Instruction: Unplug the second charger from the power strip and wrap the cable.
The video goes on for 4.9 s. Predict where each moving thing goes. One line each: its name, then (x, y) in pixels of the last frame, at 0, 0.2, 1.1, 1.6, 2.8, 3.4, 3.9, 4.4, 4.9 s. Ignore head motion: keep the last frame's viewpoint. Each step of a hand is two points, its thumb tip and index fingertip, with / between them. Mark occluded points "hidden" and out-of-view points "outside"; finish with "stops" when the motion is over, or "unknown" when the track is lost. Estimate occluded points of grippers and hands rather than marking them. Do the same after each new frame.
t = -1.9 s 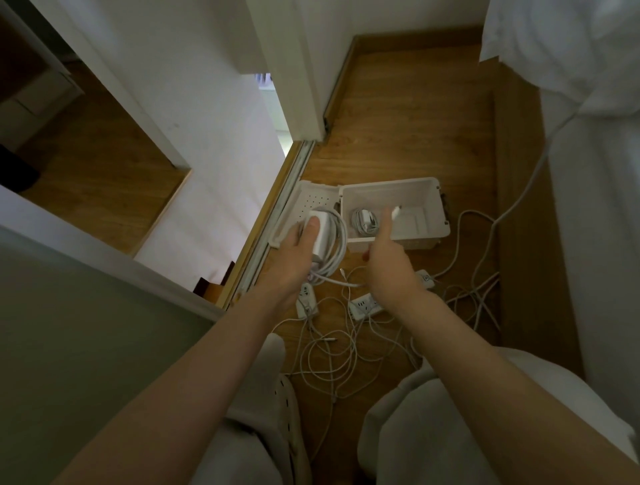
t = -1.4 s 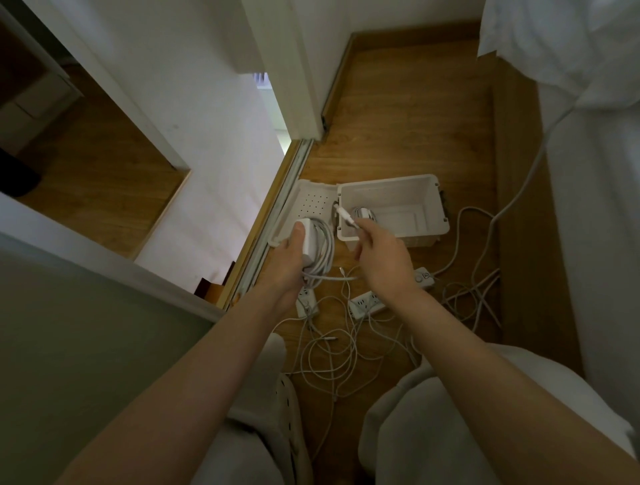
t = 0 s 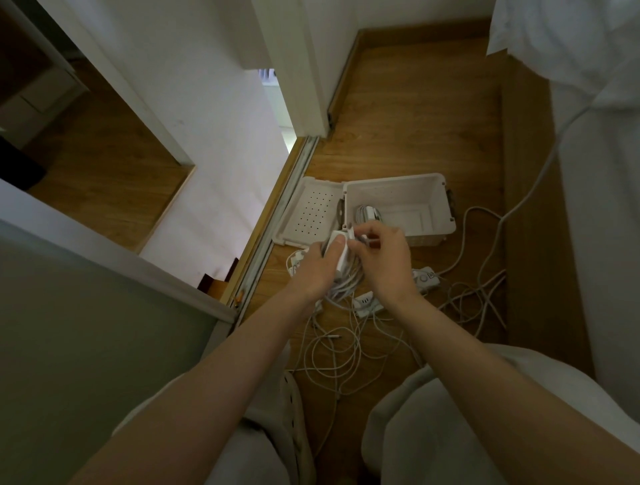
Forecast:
white charger with coiled grey-white cable: (341, 256) (337, 257) (326, 228) (339, 241) (343, 245) (332, 245) (332, 223) (338, 227) (347, 221)
left hand: (340, 231)/(335, 241) (340, 233)/(335, 247) (323, 207)/(321, 202) (331, 214)/(341, 223) (346, 227)/(333, 227) (338, 235)/(319, 228) (334, 206)/(316, 200) (333, 206)/(325, 211) (336, 203)/(348, 225)
right hand: (352, 235)/(352, 228) (346, 230)/(345, 226) (369, 238)/(357, 239) (357, 235)/(349, 227) (354, 250)/(355, 234) (351, 256)/(357, 260) (381, 228)/(381, 228) (363, 213)/(348, 226) (336, 207)/(365, 190)

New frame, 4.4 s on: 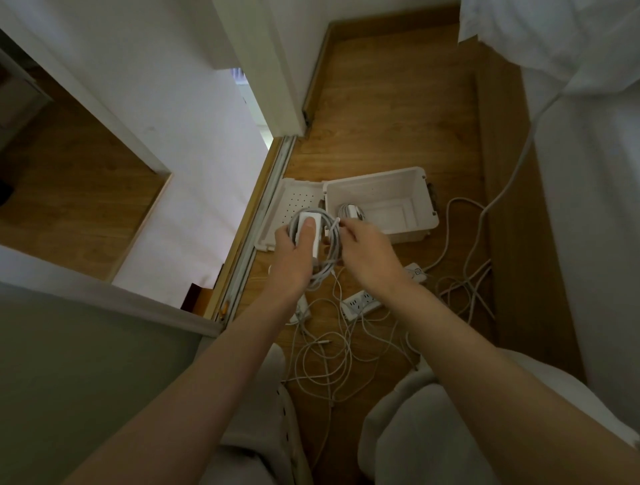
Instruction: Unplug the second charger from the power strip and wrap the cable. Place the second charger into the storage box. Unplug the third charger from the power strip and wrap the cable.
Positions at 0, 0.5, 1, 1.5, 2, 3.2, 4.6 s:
white charger with coiled grey-white cable: (313, 237) (324, 228) (363, 224) (381, 211) (371, 212) stops
large white charger with white cable: (379, 280) (379, 280) (379, 280) (379, 280) (379, 280) (379, 280) (368, 251)
left hand: (306, 216)/(300, 219) (311, 209)/(327, 231) (341, 228)/(341, 218) (335, 239)/(341, 228) (334, 247)/(337, 238) (355, 281)/(353, 263) (355, 282)/(354, 268)
right hand: (337, 221)/(324, 235) (309, 216)/(340, 195) (357, 220)/(375, 199) (375, 215)/(383, 194) (374, 223)/(378, 209) (359, 238)/(358, 248) (365, 263)/(356, 244)

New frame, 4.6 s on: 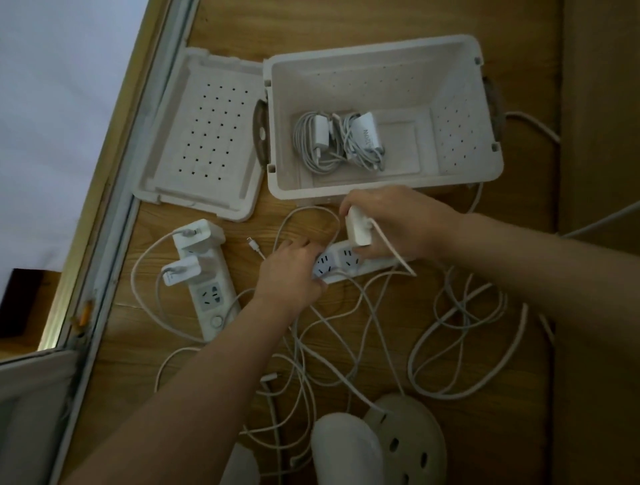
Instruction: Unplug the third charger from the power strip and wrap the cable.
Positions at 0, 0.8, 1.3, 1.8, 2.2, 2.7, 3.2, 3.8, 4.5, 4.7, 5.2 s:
large white charger with white cable: (359, 227) (341, 188) hidden hidden hidden hidden hidden hidden hidden hidden hidden
left hand: (328, 274)/(325, 244) (302, 184)/(331, 213) outside/(268, 11) unknown
right hand: (352, 251)/(334, 207) (361, 193)/(311, 156) (104, 35)/outside unknown

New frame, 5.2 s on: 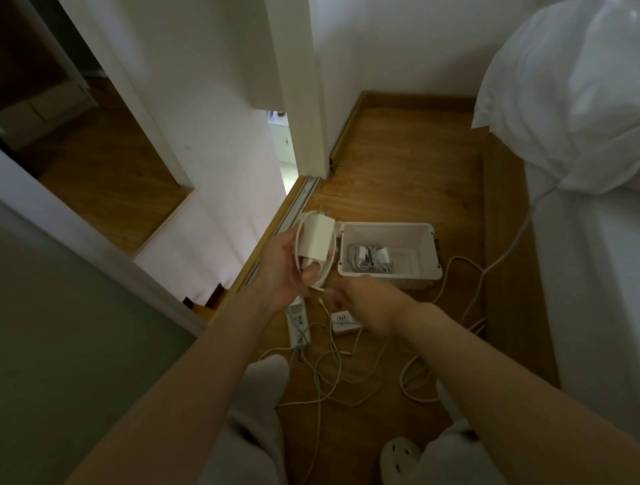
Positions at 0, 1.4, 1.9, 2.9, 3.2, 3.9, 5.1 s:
large white charger with white cable: (316, 239) (309, 235) (315, 238) (317, 256) (310, 242) (309, 241) (331, 256)
left hand: (306, 222)/(328, 224) (297, 223)/(317, 225) (308, 218)/(335, 228) (322, 250)/(319, 252) (304, 223)/(304, 232) (303, 229)/(323, 240) (323, 223)/(344, 253)
right hand: (327, 290)/(335, 305) (324, 303)/(311, 298) (342, 280)/(356, 297) (352, 247)/(350, 261) (327, 267)/(322, 275) (343, 273)/(347, 281) (389, 232)/(371, 230)

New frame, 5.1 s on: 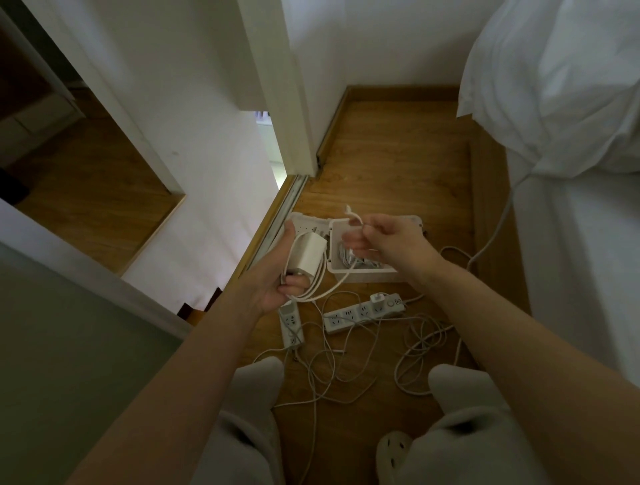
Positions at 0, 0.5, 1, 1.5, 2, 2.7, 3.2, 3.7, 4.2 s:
large white charger with white cable: (307, 255) (295, 244) (294, 245) (295, 248) (297, 249) (306, 263) (284, 259) (284, 244) (301, 246)
left hand: (295, 223)/(323, 251) (285, 219)/(313, 240) (289, 222)/(317, 242) (292, 226)/(321, 246) (296, 227)/(323, 250) (306, 241)/(324, 262) (280, 239)/(297, 257) (282, 226)/(302, 241) (299, 224)/(319, 246)
right hand: (362, 228)/(344, 227) (365, 254)/(345, 243) (366, 260)/(339, 247) (331, 259)/(325, 265) (329, 252)/(325, 241) (316, 246)/(315, 240) (320, 194)/(308, 201) (350, 236)/(342, 236) (331, 248)/(324, 243)

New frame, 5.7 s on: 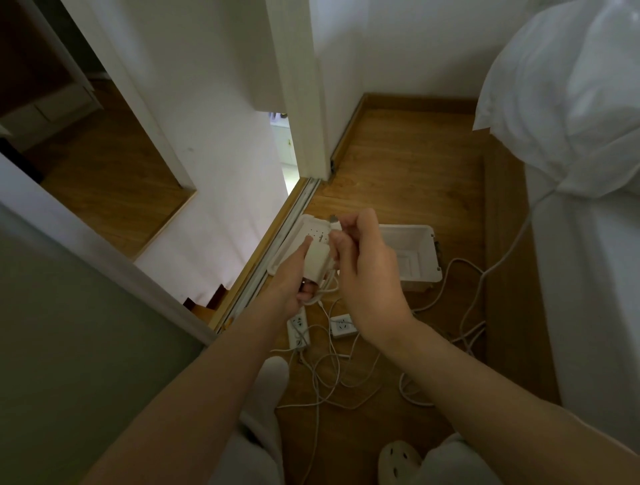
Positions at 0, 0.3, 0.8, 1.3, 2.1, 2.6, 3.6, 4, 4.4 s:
large white charger with white cable: (317, 260) (303, 250) (317, 254) (326, 260) (331, 271) (323, 268) (352, 252) (369, 280) (389, 266)
left hand: (311, 235)/(326, 260) (297, 230)/(318, 247) (315, 230)/(334, 252) (320, 236)/(339, 257) (326, 242)/(341, 271) (325, 243)/(334, 271) (347, 240)/(353, 241) (368, 272)/(358, 284) (382, 263)/(385, 265)
right hand: (333, 225)/(330, 225) (380, 207)/(364, 203) (348, 252)/(340, 250) (346, 254)/(359, 232) (335, 262)/(342, 250) (337, 266)/(328, 245) (340, 270)/(348, 250) (362, 284)/(363, 284) (378, 271)/(380, 270)

